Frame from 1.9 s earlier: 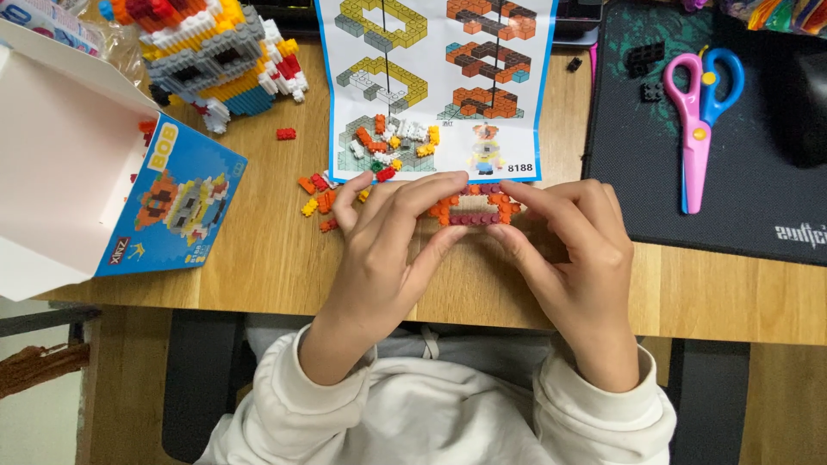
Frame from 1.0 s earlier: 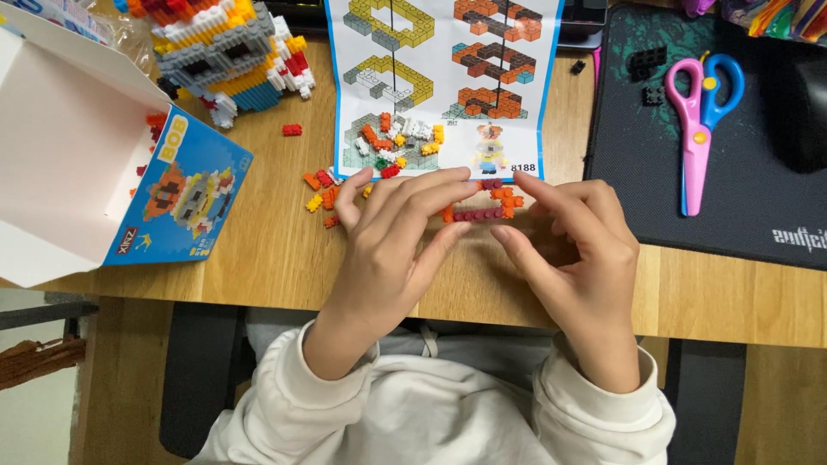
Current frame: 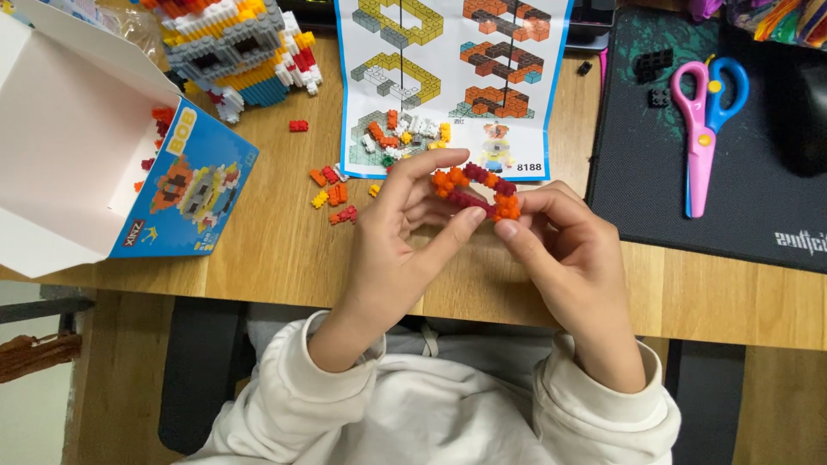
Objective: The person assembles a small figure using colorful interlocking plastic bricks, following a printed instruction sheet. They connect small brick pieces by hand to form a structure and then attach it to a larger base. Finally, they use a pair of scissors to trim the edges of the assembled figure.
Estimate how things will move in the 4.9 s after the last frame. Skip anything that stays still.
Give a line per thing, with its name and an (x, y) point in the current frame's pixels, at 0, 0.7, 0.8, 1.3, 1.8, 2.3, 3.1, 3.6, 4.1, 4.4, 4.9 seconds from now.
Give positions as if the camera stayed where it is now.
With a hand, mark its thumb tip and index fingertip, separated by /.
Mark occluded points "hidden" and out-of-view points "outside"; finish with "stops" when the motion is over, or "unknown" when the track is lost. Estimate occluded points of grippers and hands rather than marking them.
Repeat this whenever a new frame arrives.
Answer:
orange and maroon brick ring: (476, 192) (476, 196) (476, 196) (478, 193) (480, 200) (475, 198) (486, 200) (495, 204) (480, 206) (486, 195) (477, 199)
left hand: (478, 213)/(463, 158) (477, 215)/(463, 164) (472, 214)/(461, 166) (473, 213)/(464, 166) (476, 216)/(465, 177) (474, 219)/(466, 179) (470, 211)/(476, 163) (476, 221)/(473, 159) (466, 228)/(476, 193) (494, 304)/(491, 203) (508, 332)/(479, 223)
right hand: (502, 224)/(504, 212) (501, 227)/(503, 215) (502, 226)/(504, 217) (502, 224)/(503, 215) (497, 222)/(498, 213) (497, 223)/(497, 216) (503, 220)/(507, 214) (510, 226)/(511, 217) (529, 231)/(535, 187) (481, 277)/(492, 202) (430, 220)/(411, 197)

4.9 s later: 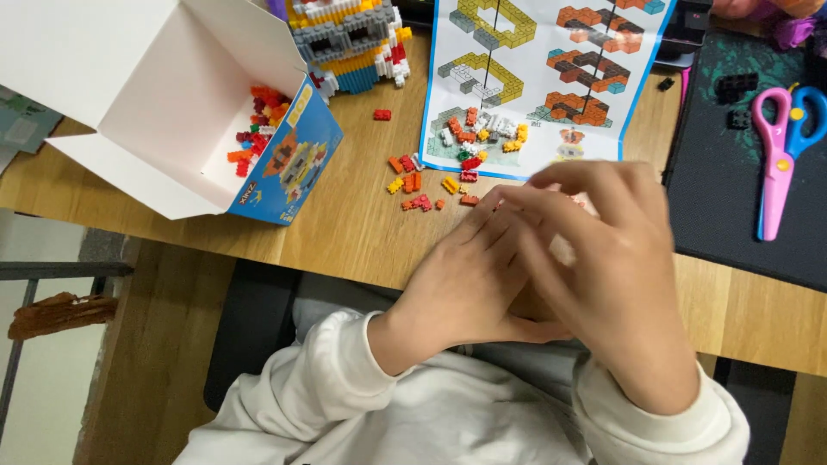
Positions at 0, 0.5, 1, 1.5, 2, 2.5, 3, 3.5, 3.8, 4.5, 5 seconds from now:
orange and maroon brick ring: (547, 200) (538, 203) (529, 206) (535, 211) (545, 212) (548, 209) (547, 207) (549, 200) (548, 199) (542, 200) (542, 230)
tiny orange brick: (439, 204) (486, 195) (581, 220) (571, 224) (561, 224) (560, 226) (563, 221) (561, 217) (561, 216) hidden hidden
left hand: (575, 329)/(554, 222) (558, 321)/(560, 210) (500, 257)/(523, 217) (508, 243)/(538, 228) (517, 242)/(547, 225) (500, 232)/(535, 203) (499, 216)/(519, 193) (528, 236)/(549, 213) (527, 238)/(550, 213) (525, 241)/(547, 217) (473, 224)/(489, 182)
right hand: (518, 210)/(504, 187) (483, 201)/(487, 196) (594, 230)/(599, 213) (574, 228)/(584, 217) (564, 227)/(573, 218) (563, 232)/(571, 221) (563, 227)/(572, 219) (560, 222)/(568, 214) (561, 220)/(569, 213) (556, 219)/(564, 218) (561, 253)/(565, 207)

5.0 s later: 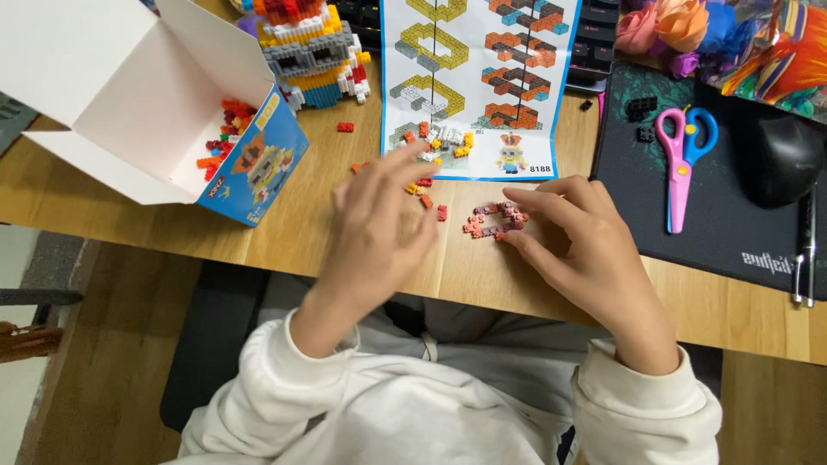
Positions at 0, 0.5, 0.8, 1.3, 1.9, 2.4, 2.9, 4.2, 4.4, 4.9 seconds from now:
orange and maroon brick ring: (495, 221) (497, 223) (494, 223) (502, 218) (534, 208) (666, 191) (672, 186) (579, 183) stops
yellow and grey brick minion figure: (310, 57) (310, 57) (339, 59) (332, 61) (338, 52) (602, 230) (604, 216) (568, 212) stops
left hand: (427, 214)/(433, 171) (362, 98)/outside (311, 64)/outside (322, 84)/(312, 11) (340, 91)/(317, 10) (558, 245)/(590, 177) (584, 260)/(635, 133) (549, 196)/(568, 152) (550, 200)/(572, 144) (562, 194)/(585, 159)
right hand: (511, 234)/(507, 192) (503, 246)/(510, 205) (501, 246)/(505, 203) (502, 240)/(516, 207) (527, 223)/(555, 200) (660, 208)/(701, 185) (678, 210)/(701, 179) (605, 198)/(605, 158) (602, 197)/(602, 158) (589, 196)/(603, 163)

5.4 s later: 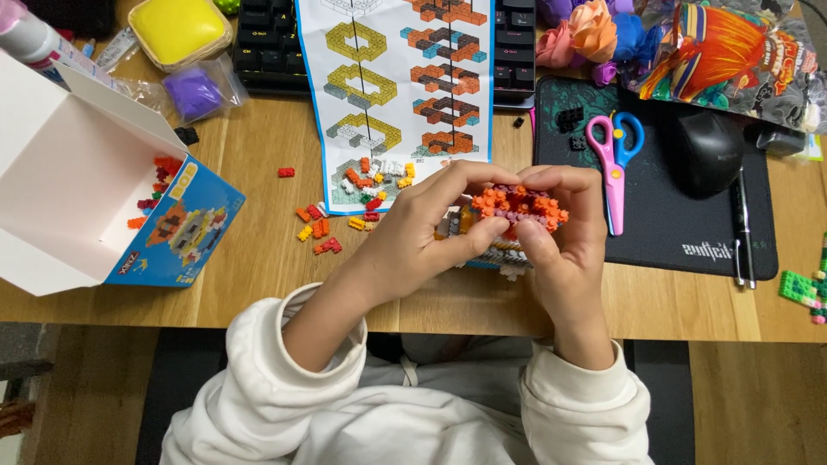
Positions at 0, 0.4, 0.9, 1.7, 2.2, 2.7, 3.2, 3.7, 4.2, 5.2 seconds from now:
yellow and grey brick minion figure: (494, 243) (492, 242) (507, 244) (504, 248) (510, 248) (512, 246) (510, 245) (510, 243) (511, 243) (503, 248)
left hand: (499, 224)/(514, 183) (498, 227)/(511, 183) (507, 209)/(513, 185) (513, 213)/(522, 187) (494, 213)/(502, 192) (507, 219)/(508, 190) (500, 215)/(509, 188) (499, 213)/(512, 193) (489, 202)/(506, 193) (506, 291)/(485, 212)
right hand: (525, 220)/(539, 189) (522, 223)/(537, 191) (545, 211)/(538, 185) (520, 216)/(523, 178) (547, 220)/(530, 178) (544, 218)/(534, 183) (531, 222)/(529, 186) (538, 225)/(533, 186) (547, 227)/(548, 190) (552, 231)/(569, 215)

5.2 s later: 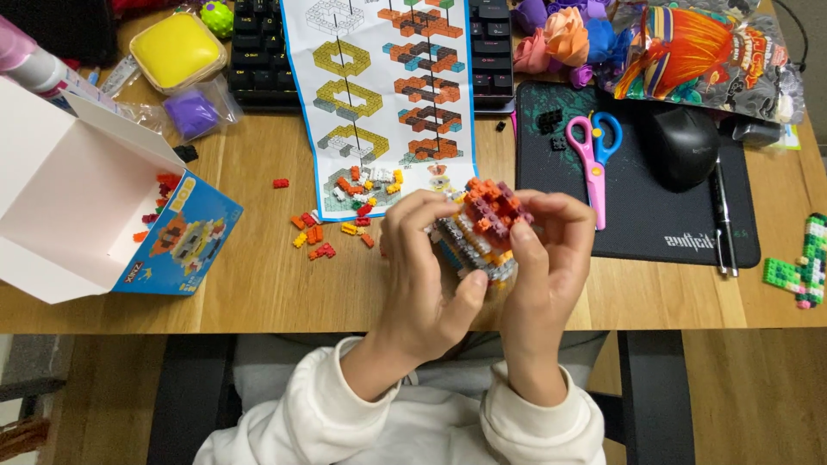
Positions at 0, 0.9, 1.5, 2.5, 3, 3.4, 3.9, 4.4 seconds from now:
orange and maroon brick ring: (496, 208) (487, 237) (490, 236) (480, 191) (492, 221) stops
left hand: (479, 280)/(458, 208) (497, 276)/(493, 193) (495, 272)/(491, 197) (468, 234)/(444, 165) (485, 249)/(476, 191) (486, 247)/(472, 187) stops
right hand: (522, 224)/(539, 208) (510, 217)/(488, 172) (508, 210)/(491, 167) (521, 212)/(505, 157) (509, 228)/(484, 198) (524, 219)/(479, 199) (524, 208)/(479, 203) (522, 207)/(477, 203)

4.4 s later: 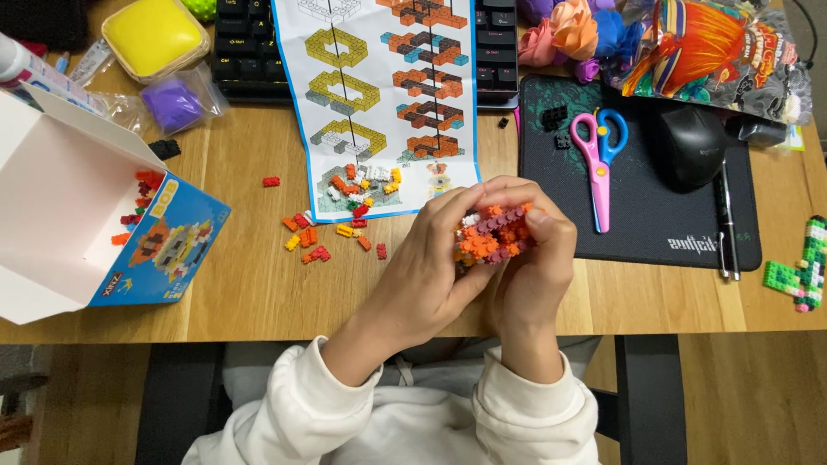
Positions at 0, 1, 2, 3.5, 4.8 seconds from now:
orange and maroon brick ring: (498, 232) (511, 226) (520, 218) (540, 242) (519, 229)
yellow and grey brick minion figure: (476, 245) (485, 241) (489, 248) (524, 263) (503, 257)
pink and blue scissors: (600, 168) (600, 168) (600, 168) (600, 168) (613, 182)
left hand: (495, 261)/(480, 192) (495, 256)/(495, 195) (522, 264)/(492, 197) (563, 279)/(552, 227) (526, 272)/(518, 200)
right hand: (532, 217)/(485, 212) (502, 243)/(511, 174) (532, 256)/(561, 190) (579, 248)/(529, 212) (619, 222)/(630, 216)

